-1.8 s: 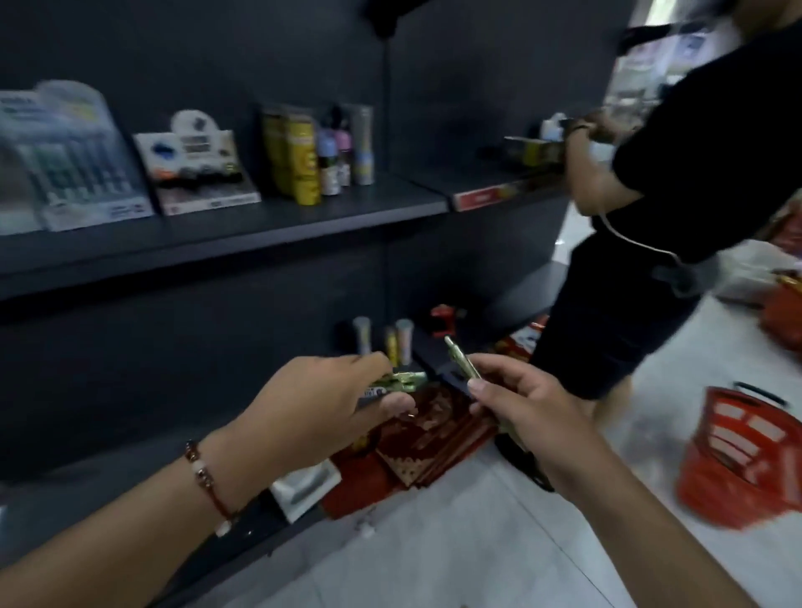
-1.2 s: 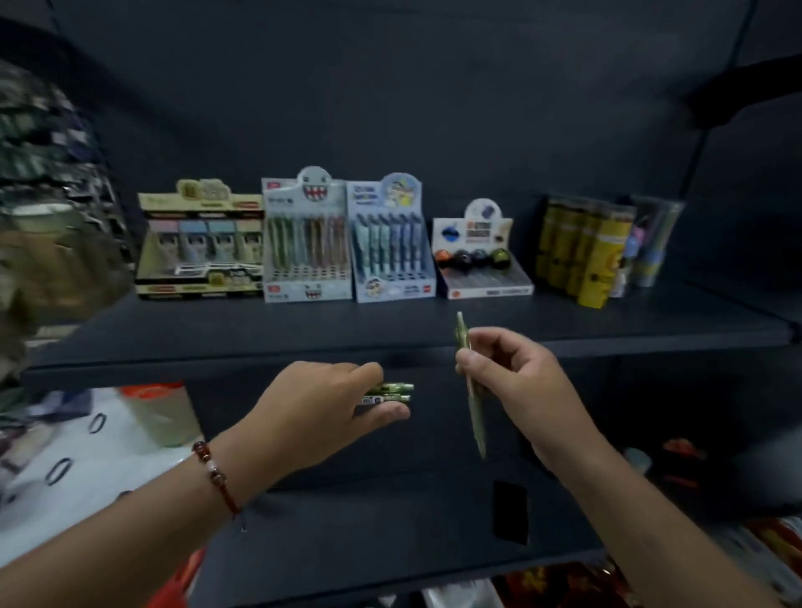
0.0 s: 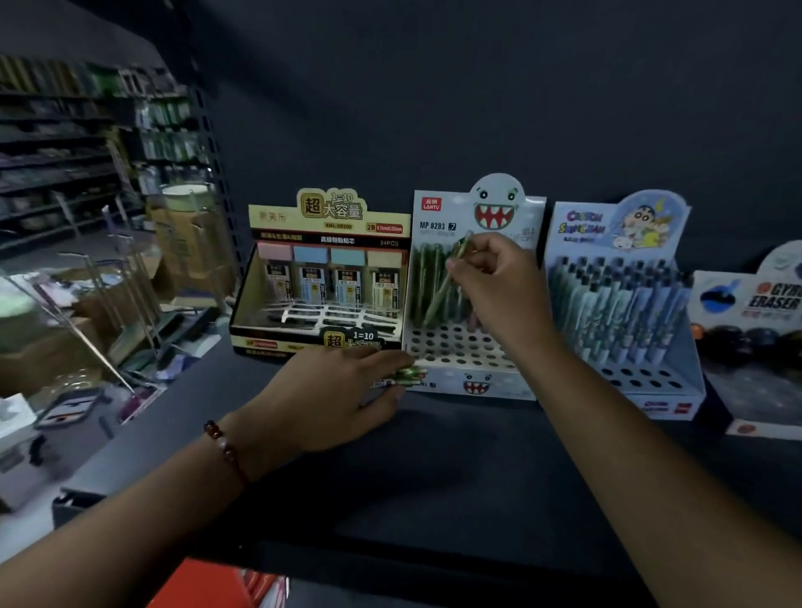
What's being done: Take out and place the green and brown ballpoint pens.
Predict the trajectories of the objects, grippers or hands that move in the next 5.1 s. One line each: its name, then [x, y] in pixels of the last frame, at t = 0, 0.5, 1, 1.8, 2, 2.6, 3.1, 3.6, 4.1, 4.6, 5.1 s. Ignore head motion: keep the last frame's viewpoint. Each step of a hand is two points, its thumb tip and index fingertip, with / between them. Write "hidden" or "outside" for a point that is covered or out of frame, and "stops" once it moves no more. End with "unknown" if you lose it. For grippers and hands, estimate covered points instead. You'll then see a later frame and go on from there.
green ballpoint pen: [446, 281] [428, 295] [418, 293] hidden hidden hidden hidden hidden hidden hidden hidden
green ballpoint pen: [399, 374] [387, 364] [380, 363] [376, 348] [411, 329] [467, 281] [444, 300] [429, 300] [428, 301] hidden hidden
green ballpoint pen: [393, 381] [380, 375] [375, 375] [365, 363] [358, 364] [367, 364] [368, 367] [367, 365] [368, 366] [362, 358] [447, 296]
left hand: [405, 385]/[417, 349] [397, 374]/[405, 352] [393, 374]/[402, 351] [386, 364]/[381, 351] [381, 362]/[370, 365] [378, 364]/[388, 342] [379, 365]/[390, 346] [378, 365]/[391, 347] [382, 367]/[390, 344] [375, 369]/[367, 358] [392, 386]/[403, 354]
right hand: [450, 254]/[459, 246] [430, 280]/[440, 270] [414, 288]/[423, 271] [399, 345]/[396, 333] [453, 303]/[446, 299] [491, 254]/[490, 240] [455, 277]/[457, 257] [429, 277]/[438, 270] [430, 283]/[437, 274] [369, 364]/[369, 343] [467, 261]/[461, 245]

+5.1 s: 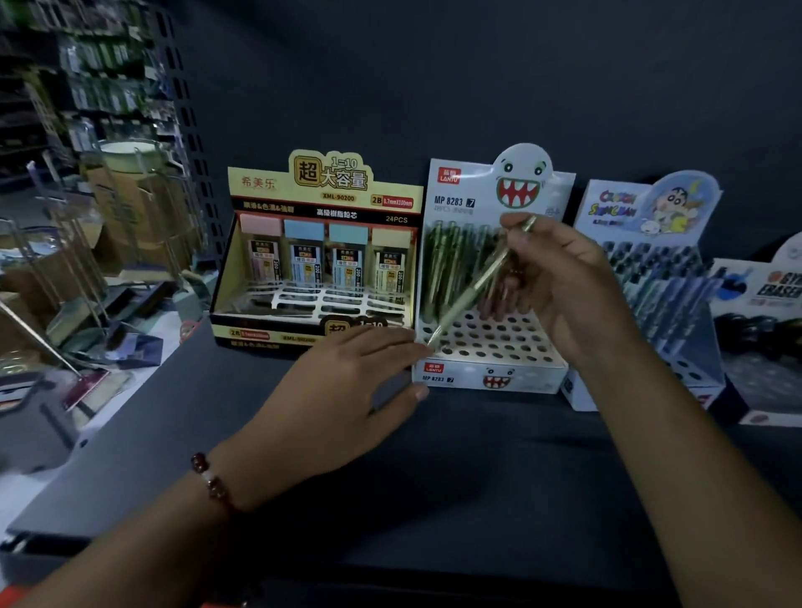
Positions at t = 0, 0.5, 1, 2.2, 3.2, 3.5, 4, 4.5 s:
green ballpoint pen: [480, 283] [452, 289] [438, 290] hidden hidden hidden hidden hidden
left hand: [422, 385]/[426, 347] [427, 401]/[438, 362] [425, 398]/[435, 370] unknown
right hand: [505, 244]/[499, 225] [461, 267]/[456, 242] [435, 270]/[443, 257] unknown

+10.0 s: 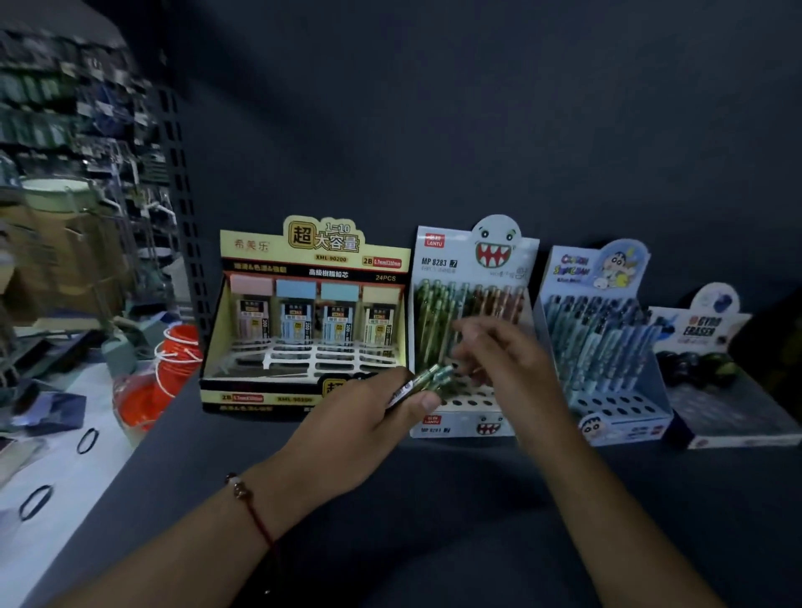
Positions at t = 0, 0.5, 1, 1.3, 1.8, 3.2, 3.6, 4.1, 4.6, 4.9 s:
green ballpoint pen: [419, 385] [423, 380] [475, 362] [499, 357] [467, 350] [434, 360] [431, 359] [441, 351] hidden hidden
green ballpoint pen: [403, 391] [407, 385] [398, 383] [417, 367] [356, 358] [368, 367] [375, 367] [378, 354] [389, 356] [405, 372]
pale teal ballpoint pen: [424, 384] [419, 376] [414, 373] [423, 367] [358, 353] [370, 363] [376, 363] [373, 351] [374, 353] [387, 365]
left hand: [436, 399]/[399, 420] [436, 392]/[432, 414] [423, 391]/[387, 410] [413, 371]/[396, 406] [377, 360]/[353, 384] [385, 367]/[364, 394] [389, 372]/[363, 398] [393, 361]/[367, 387] [395, 362]/[371, 384] [404, 372]/[380, 393]
right hand: [465, 328]/[453, 326] [436, 386]/[427, 377] [527, 333]/[513, 329] [559, 326]/[545, 325] [493, 307]/[488, 306] [433, 353]/[445, 334] [427, 355]/[437, 336] [446, 338]/[448, 330] [416, 364]/[405, 363] [413, 362]/[409, 367]

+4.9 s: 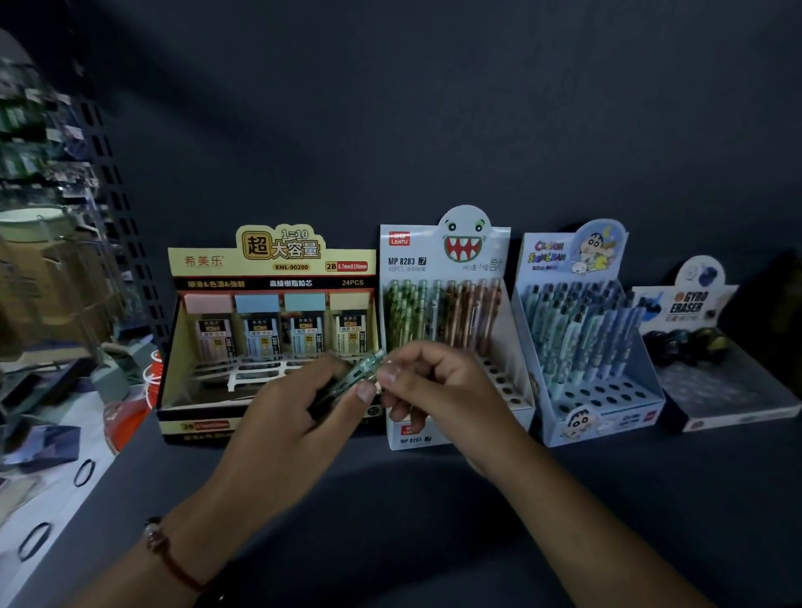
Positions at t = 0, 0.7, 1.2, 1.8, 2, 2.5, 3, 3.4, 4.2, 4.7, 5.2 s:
green ballpoint pen: [371, 384] [399, 360] [458, 339] [430, 354] [431, 355] [430, 354] [422, 357] [420, 359] hidden hidden hidden
pale teal ballpoint pen: [351, 377] [356, 368] [346, 365] [353, 368] [356, 368] [356, 368] [355, 367] [356, 364] [489, 313] [457, 329] [432, 326]
left hand: [368, 385]/[347, 408] [367, 378]/[352, 411] [349, 372]/[349, 382] [355, 379]/[354, 389] [358, 380]/[357, 390] [359, 378]/[358, 386] [359, 377]/[358, 385] [359, 377]/[356, 381] [405, 422]/[417, 401] [417, 461]/[437, 423] [421, 461]/[443, 416]
right hand: [380, 371]/[377, 377] [421, 342]/[418, 341] [487, 314]/[473, 293] [442, 332]/[429, 302] [440, 332]/[429, 311] [427, 340]/[432, 303] [423, 344]/[432, 308] [440, 329]/[445, 310] [514, 287]/[508, 277] [465, 316]/[469, 299] [438, 305]/[442, 291]

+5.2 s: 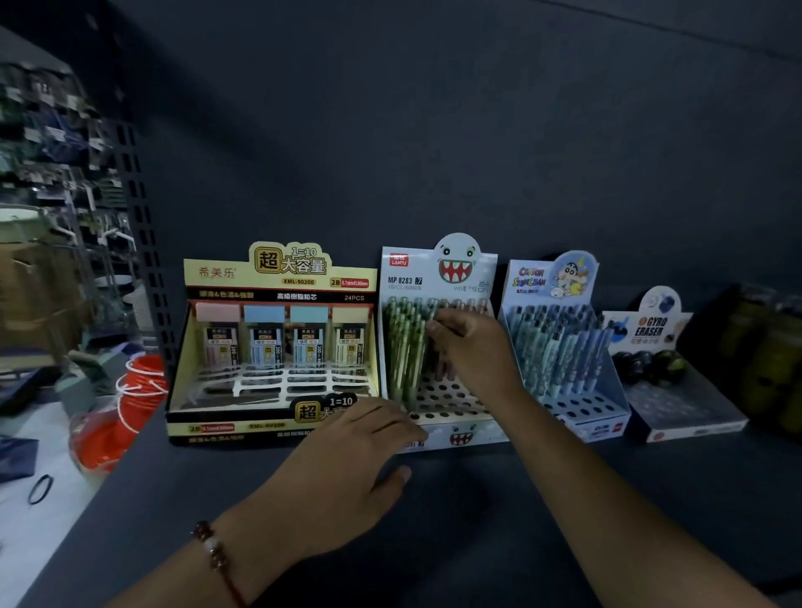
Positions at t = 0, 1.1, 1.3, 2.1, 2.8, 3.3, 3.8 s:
left hand: [416, 464]/[436, 423] [544, 583]/[577, 545] outside unknown
right hand: [431, 322]/[434, 310] [591, 482]/[566, 471] outside unknown

